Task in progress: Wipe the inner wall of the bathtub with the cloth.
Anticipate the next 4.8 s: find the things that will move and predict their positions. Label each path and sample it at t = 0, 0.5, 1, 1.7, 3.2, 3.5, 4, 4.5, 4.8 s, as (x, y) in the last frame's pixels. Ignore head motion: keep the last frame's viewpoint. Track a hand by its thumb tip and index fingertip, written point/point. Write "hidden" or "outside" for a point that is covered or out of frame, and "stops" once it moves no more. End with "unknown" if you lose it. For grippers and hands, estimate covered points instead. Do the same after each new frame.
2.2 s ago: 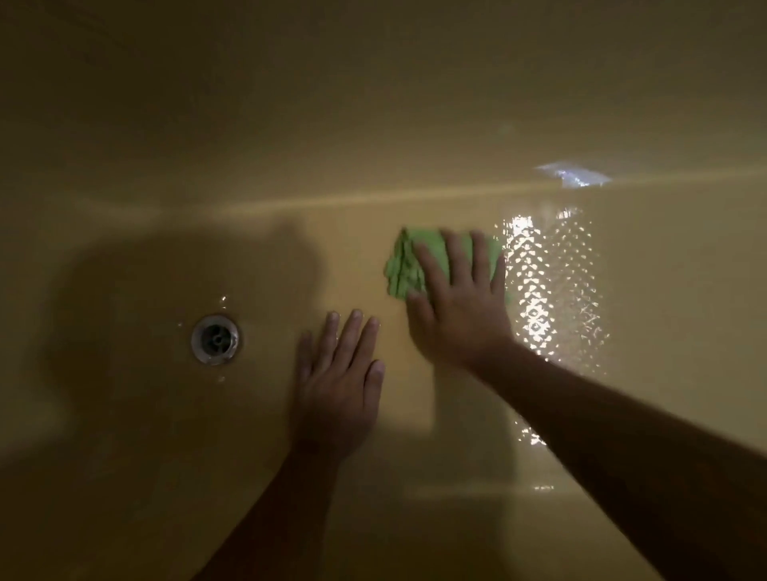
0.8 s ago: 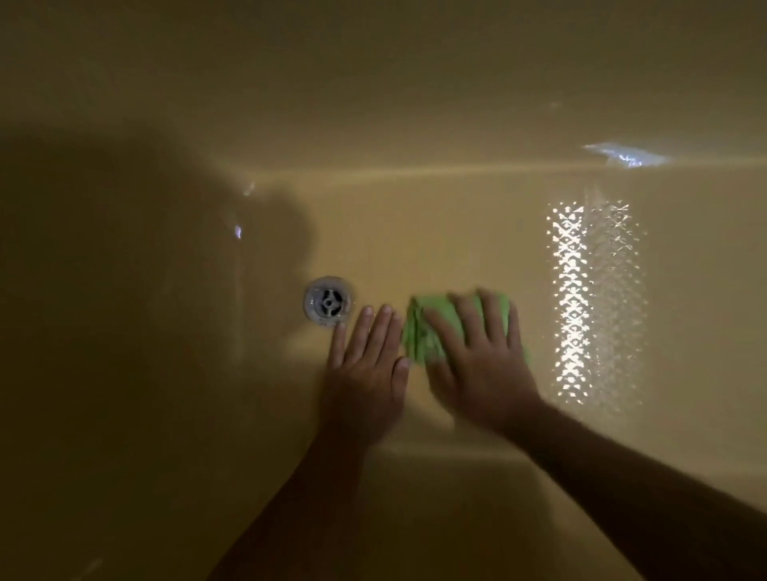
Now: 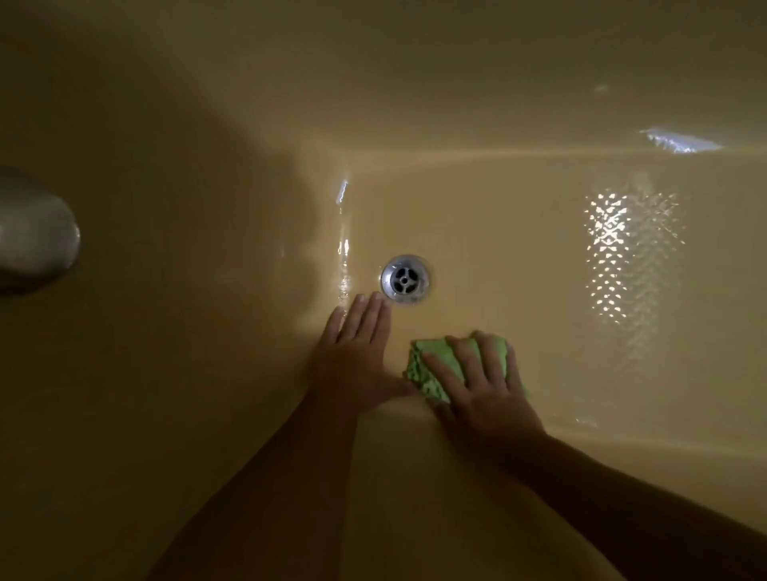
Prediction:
green cloth: (458, 365) (434, 339) (367, 273) (431, 227) hidden hidden hidden hidden hidden
left hand: (418, 384)/(380, 306) (386, 386)/(364, 291) (317, 304)/(315, 237) (348, 344)/(322, 230) unknown
right hand: (433, 402)/(431, 358) (410, 367)/(413, 332) (345, 309)/(337, 269) (423, 259)/(417, 223) unknown

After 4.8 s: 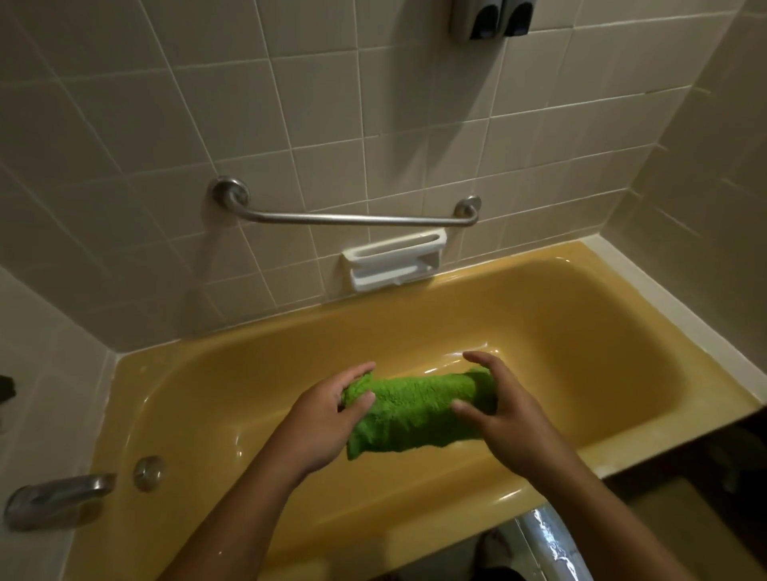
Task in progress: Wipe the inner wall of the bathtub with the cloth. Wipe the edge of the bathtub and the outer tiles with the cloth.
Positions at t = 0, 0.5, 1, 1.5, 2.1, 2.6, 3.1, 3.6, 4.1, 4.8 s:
green cloth: (419, 411) (419, 402) (431, 397) (465, 405) (681, 453) outside outside (749, 412) (704, 393) (736, 400)
left hand: (375, 391)/(379, 355) (362, 408)/(355, 369) (428, 357)/(403, 306) (471, 425)/(450, 354) (701, 480)/(666, 419) outside outside (741, 392)/(726, 389) (718, 391)/(684, 373) (755, 412)/(750, 391)
right hand: (451, 406)/(457, 359) (447, 394)/(443, 374) (490, 324)/(450, 330) (476, 408)/(483, 359) (690, 457)/(697, 438) outside outside outside (752, 406)/(744, 385) outside/(760, 387)

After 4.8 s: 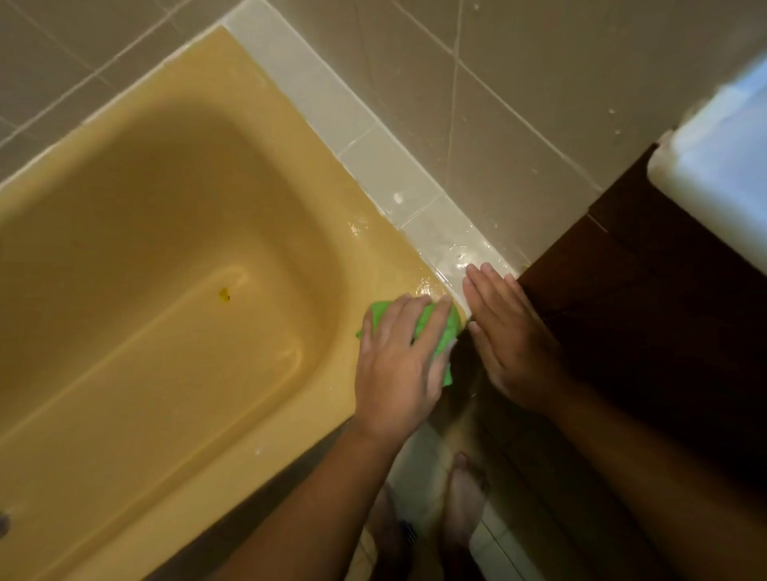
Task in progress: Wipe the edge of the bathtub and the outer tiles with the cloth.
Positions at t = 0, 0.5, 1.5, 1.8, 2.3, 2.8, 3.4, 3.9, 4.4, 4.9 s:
green cloth: (411, 329) (373, 293) (401, 273) (360, 351) (368, 266) (341, 199) (373, 244) (401, 276) (369, 258) (331, 183)
left hand: (443, 343)/(440, 300) (395, 291)/(375, 262) (433, 275)/(409, 241) (389, 352)/(364, 322) (390, 267)/(392, 239) (364, 203)/(369, 178) (388, 265)/(407, 243) (431, 292)/(438, 259) (394, 278)/(406, 250) (349, 197)/(359, 172)
right hand: (479, 318)/(471, 277) (475, 322)/(465, 278) (460, 328)/(452, 282) (450, 333)/(438, 288) (400, 360)/(430, 285) (362, 329)/(424, 256) (372, 333)/(426, 262) (449, 347)/(464, 292) (348, 331)/(416, 262) (339, 283)/(384, 207)

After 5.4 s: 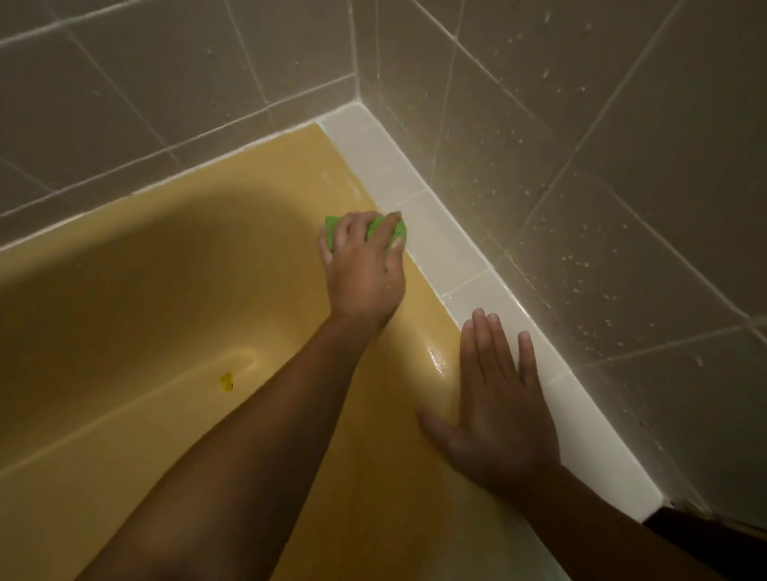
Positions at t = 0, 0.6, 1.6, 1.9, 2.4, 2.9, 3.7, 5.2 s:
green cloth: (366, 235) (380, 259) (301, 161) (337, 194) (292, 145) (350, 201) (343, 223) (293, 164)
left hand: (393, 242)/(392, 218) (397, 275)/(411, 253) (327, 168)/(332, 156) (359, 208)/(371, 194) (315, 145)/(315, 130) (377, 214)/(383, 192) (361, 234)/(373, 210) (325, 172)/(331, 157)
right hand: (419, 405)/(469, 324) (389, 334)/(430, 265) (362, 278)/(403, 216) (361, 278)/(402, 215) (353, 267)/(394, 206) (373, 257)/(395, 217) (356, 293)/(391, 225) (311, 218)/(342, 165)

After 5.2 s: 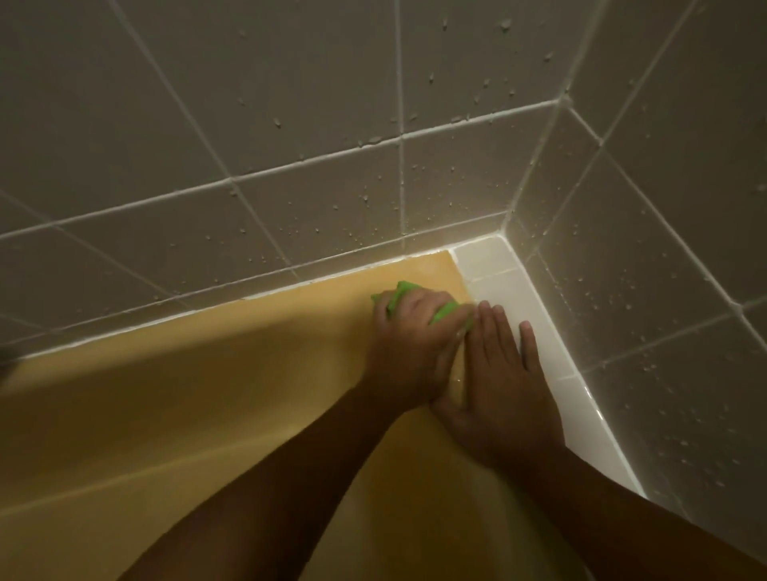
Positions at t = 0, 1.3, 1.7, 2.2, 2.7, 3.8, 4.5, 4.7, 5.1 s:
green cloth: (417, 305) (351, 284) (286, 303) (233, 321) (195, 330) (24, 380) outside outside outside
left hand: (454, 327)/(462, 304) (389, 290)/(384, 265) (321, 306)/(303, 276) (265, 311)/(243, 289) (232, 320)/(211, 300) (56, 374)/(42, 355) outside outside outside
right hand: (428, 383)/(472, 316) (379, 342)/(405, 272) (357, 329)/(366, 272) (309, 326)/(312, 278) (265, 338)/(259, 290) (161, 363)/(146, 316) (68, 391)/(40, 347) (32, 403)/(2, 357) outside

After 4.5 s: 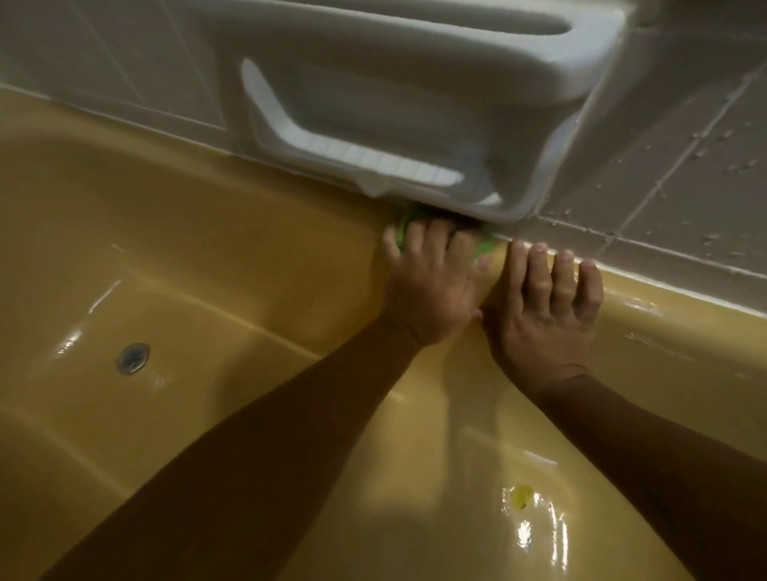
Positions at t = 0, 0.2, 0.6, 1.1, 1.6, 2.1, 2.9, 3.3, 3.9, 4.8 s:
green cloth: (443, 237) (390, 226) (305, 195) (243, 179) (341, 134) (335, 137) (475, 178) (415, 230) (181, 5) (257, 142)
left hand: (474, 249)/(455, 231) (419, 235)/(407, 210) (328, 204)/(314, 191) (269, 188)/(270, 165) (354, 146)/(354, 144) (354, 130)/(340, 158) (495, 172)/(495, 174) (432, 186)/(460, 178) outside (216, 122)/(239, 127)
right hand: (487, 296)/(534, 240) (443, 283)/(491, 227) (376, 264)/(427, 206) (362, 245)/(382, 204) (406, 276)/(433, 185) (416, 289)/(443, 194) (548, 332)/(543, 263) (461, 112)/(474, 47) outside/(257, 18) outside/(259, 21)

